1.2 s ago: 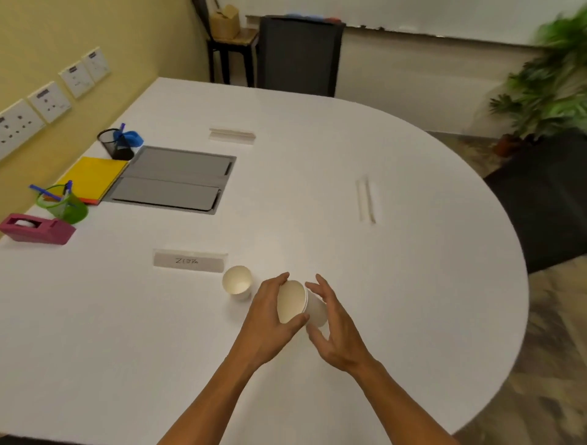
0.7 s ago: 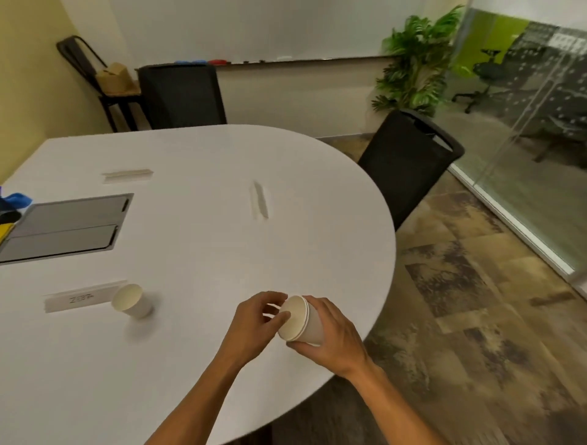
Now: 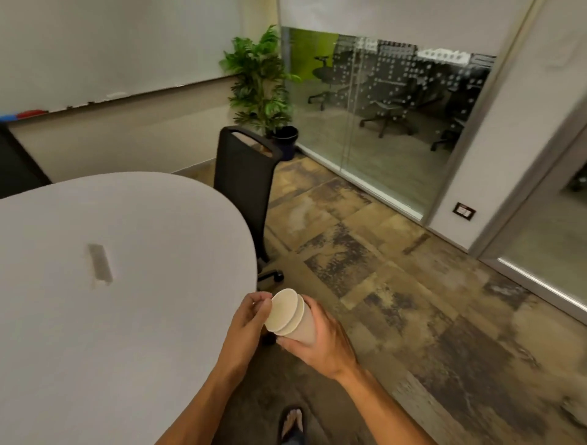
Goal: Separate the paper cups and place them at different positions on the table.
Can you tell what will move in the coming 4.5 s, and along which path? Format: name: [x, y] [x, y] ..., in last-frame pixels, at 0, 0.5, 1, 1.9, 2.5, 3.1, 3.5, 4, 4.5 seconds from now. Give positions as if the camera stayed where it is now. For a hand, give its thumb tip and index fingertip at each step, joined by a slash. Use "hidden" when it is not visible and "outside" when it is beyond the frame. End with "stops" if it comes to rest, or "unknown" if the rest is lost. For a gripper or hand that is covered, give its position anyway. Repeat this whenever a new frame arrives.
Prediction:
white paper cup: [285, 311] [311, 207] [314, 160] [294, 114] [252, 103] [215, 99] [168, 119] [138, 145] [116, 178]
white paper cup: [300, 324] [335, 227] [347, 168] [312, 106] [264, 94] [219, 95] [169, 102] [122, 117] [84, 129]
left hand: [273, 302]/[274, 297] [305, 193]/[294, 186] [323, 155]/[301, 146] [304, 109]/[283, 108] [260, 97]/[244, 98] [221, 90]/[207, 97] [171, 110]/[162, 116] [139, 136]/[134, 140] [114, 168]/[114, 174]
right hand: [279, 341]/[296, 295] [320, 233]/[334, 211] [340, 174]/[349, 162] [310, 110]/[310, 101] [266, 96]/[259, 92] [226, 99]/[212, 94] [177, 101]/[160, 102] [132, 117]/[112, 117] [96, 130]/[73, 129]

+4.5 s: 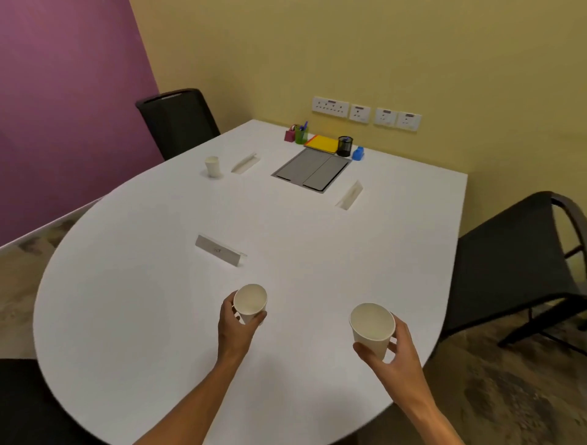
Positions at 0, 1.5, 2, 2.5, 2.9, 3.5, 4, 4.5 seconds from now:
white paper cup: [250, 304] [243, 281] [243, 281] [243, 281] hidden hidden hidden hidden
white paper cup: [372, 330] [341, 259] [381, 240] [388, 206] [384, 185] [375, 179] stops
left hand: [265, 313]/[240, 293] [299, 286]/[289, 267] [341, 263]/[326, 245] [356, 250]/[335, 242] stops
right hand: [353, 346]/[378, 311] [330, 275]/[346, 250] [372, 249]/[387, 232] [379, 214]/[392, 202] [376, 190]/[387, 184] [369, 183]/[380, 178] [369, 187]/[381, 183] [370, 191]/[392, 183]

